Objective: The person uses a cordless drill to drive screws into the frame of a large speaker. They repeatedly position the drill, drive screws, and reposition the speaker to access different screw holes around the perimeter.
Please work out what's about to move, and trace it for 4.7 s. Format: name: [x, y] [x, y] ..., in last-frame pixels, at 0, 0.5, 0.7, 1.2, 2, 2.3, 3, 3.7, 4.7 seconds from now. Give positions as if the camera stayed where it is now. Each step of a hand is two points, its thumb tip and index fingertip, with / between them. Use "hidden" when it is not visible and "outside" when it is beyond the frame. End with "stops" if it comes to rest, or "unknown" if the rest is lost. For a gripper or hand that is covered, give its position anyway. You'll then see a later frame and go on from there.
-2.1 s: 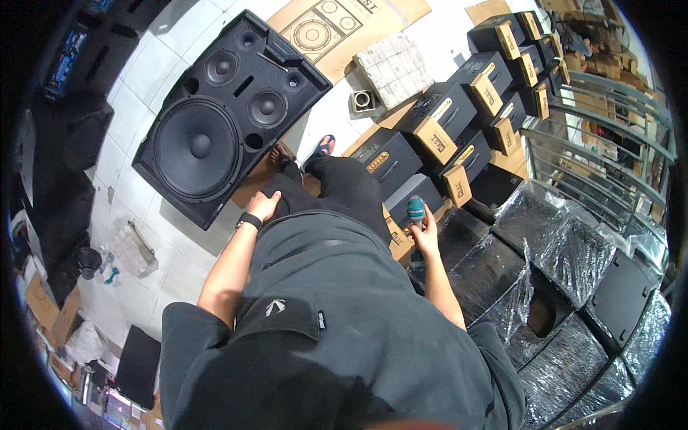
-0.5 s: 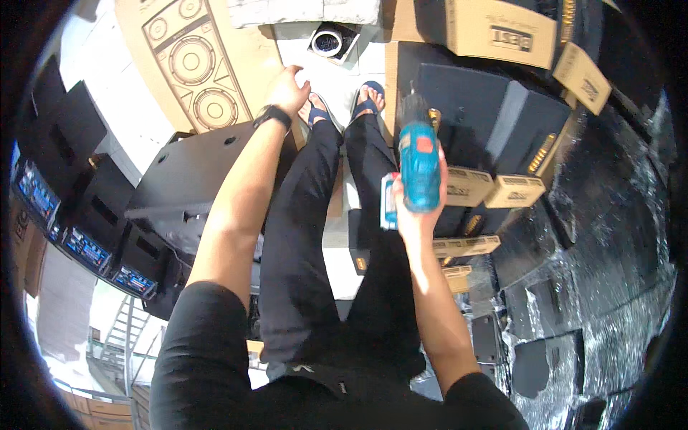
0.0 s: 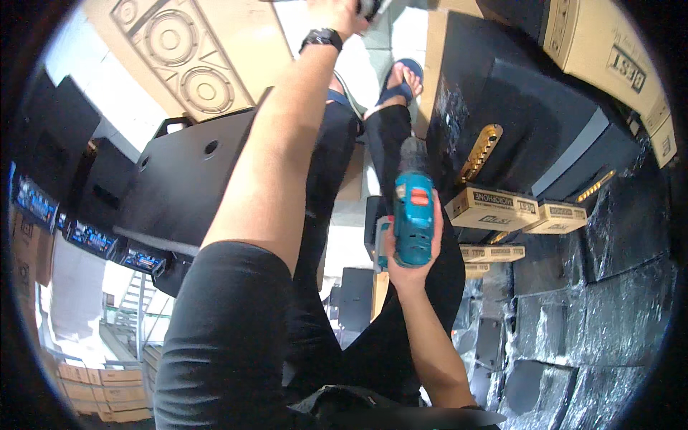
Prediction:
teal cordless drill: [413, 210] [519, 308] [488, 353] [391, 341] [305, 376] [258, 423] outside [274, 418] [270, 391]
tape roll holding screws: [369, 6] [193, 308] [192, 278] [209, 226] [198, 261] stops
small black screw: hidden hidden hidden hidden hidden [261, 364] [274, 413] [288, 400] hidden
left hand: [357, 13]/outside [222, 317]/[173, 286] [201, 274]/[185, 277] [208, 227]/[208, 222] [218, 286]/[216, 281] [267, 368]/[262, 360] [281, 413]/[275, 411] [291, 400]/[288, 398] [260, 376]/[259, 374]
right hand: [384, 234]/[434, 194] [487, 320]/[545, 300] [476, 357]/[511, 365] [399, 349]/[393, 334] [341, 390]/[299, 374] outside/[248, 413] outside outside/[267, 407] [282, 388]/[272, 377]

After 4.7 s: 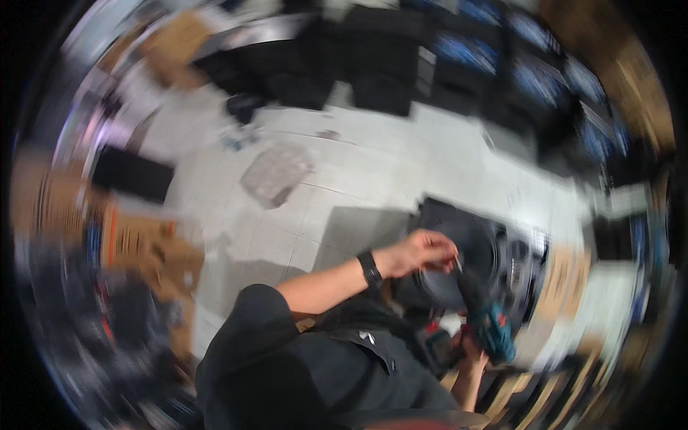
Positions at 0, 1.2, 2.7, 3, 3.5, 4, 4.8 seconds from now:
teal cordless drill: [488, 322] [398, 338] [427, 312] [427, 312] [437, 309] [440, 303] [442, 306]
left hand: [450, 251]/[455, 255] [473, 283]/[458, 282] [430, 299]/[423, 286] [435, 300]/[424, 287] [436, 302]/[428, 287] [436, 304]/[437, 297] [437, 301]/[436, 295]
right hand: [457, 328]/[467, 306] [397, 326]/[404, 342] [423, 303]/[431, 319] [423, 302]/[431, 319] [432, 298]/[440, 318] [435, 293]/[442, 316] [437, 295]/[444, 318]

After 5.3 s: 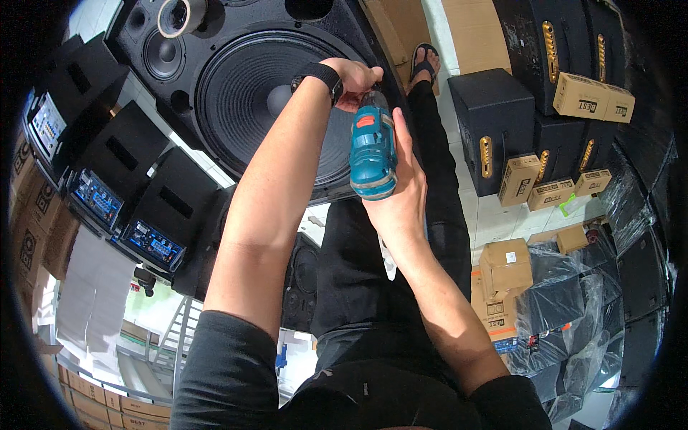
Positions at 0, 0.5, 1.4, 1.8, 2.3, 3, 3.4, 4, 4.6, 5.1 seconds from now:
teal cordless drill: [372, 146] [373, 144] [386, 144] [387, 148] [387, 147] [391, 139] [396, 136] [416, 133] stops
left hand: [383, 73]/[374, 95] [379, 71]/[374, 96] [387, 76]/[378, 95] [386, 74]/[376, 96] [389, 73]/[375, 102] [384, 81]/[376, 88] [388, 82]/[381, 89] [364, 73]/[368, 75] [365, 71]/[382, 87] [392, 72]/[387, 99]
right hand: [360, 174]/[400, 110] [362, 172]/[398, 110] [364, 172]/[407, 109] [381, 170]/[404, 112] [367, 174]/[409, 111] [374, 164]/[407, 109] [381, 160]/[409, 105] [396, 160]/[418, 108] [393, 156]/[413, 103] [394, 162]/[416, 108]

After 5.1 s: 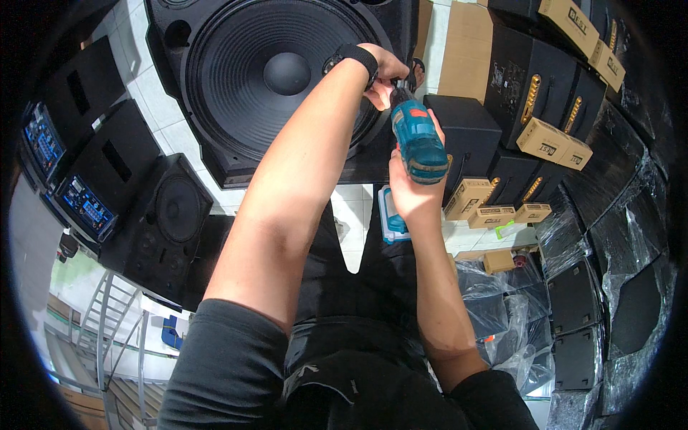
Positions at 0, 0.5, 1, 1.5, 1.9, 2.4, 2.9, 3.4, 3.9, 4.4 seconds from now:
teal cordless drill: [417, 135] [419, 135] [421, 134] [403, 113] [400, 112] [401, 108] stops
left hand: [402, 75]/[390, 97] [405, 75]/[386, 96] [404, 55]/[392, 80] [472, 140]/[459, 122] [460, 142]/[453, 135] [464, 139]/[456, 128] [461, 140]/[454, 131] [462, 142]/[457, 131] [459, 144]/[456, 132] [456, 142]/[453, 127]

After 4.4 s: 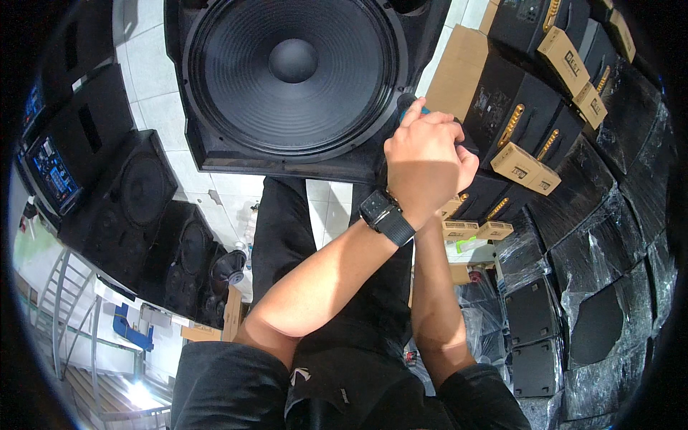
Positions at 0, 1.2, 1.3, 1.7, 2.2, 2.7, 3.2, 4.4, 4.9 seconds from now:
teal cordless drill: [412, 111] [416, 109] [415, 108] [413, 108] [419, 108] [431, 138] [404, 138] [433, 197] [400, 242]
left hand: [458, 152]/[456, 140] [455, 142]/[454, 131] [454, 142]/[453, 131] [453, 141]/[450, 130] [456, 139]/[455, 124] [460, 144]/[449, 129] outside outside [279, 154]/[292, 146]

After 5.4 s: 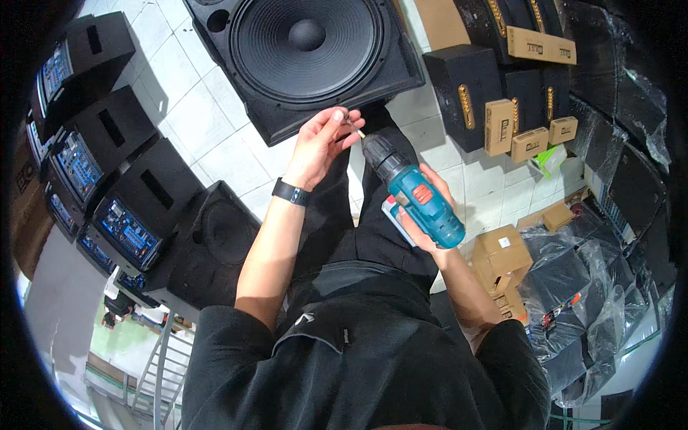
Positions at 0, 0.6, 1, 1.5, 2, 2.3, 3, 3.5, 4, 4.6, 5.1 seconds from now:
teal cordless drill: [419, 197] [423, 210] [404, 187] [388, 110] [385, 98] [384, 94] [392, 91] [382, 89] stops
small black screw: [349, 121] [367, 121] [374, 104] hidden hidden hidden hidden hidden hidden hidden hidden
left hand: [335, 111]/[347, 110] [354, 111]/[365, 108] [366, 95]/[376, 95] [368, 72]/[375, 76] [367, 63]/[375, 67] [367, 60]/[374, 66] [370, 62]/[374, 69] [369, 64]/[374, 71] [375, 53]/[361, 64] [381, 64]/[363, 65] [381, 69]/[363, 68]
right hand: [398, 209]/[421, 163] [401, 214]/[430, 177] [394, 187]/[419, 153] [377, 121]/[406, 93] [366, 105]/[405, 84] [363, 102]/[401, 81] [375, 97]/[403, 79] [366, 99]/[402, 77] [363, 93]/[399, 74] [360, 90]/[399, 75] [360, 98]/[398, 75]

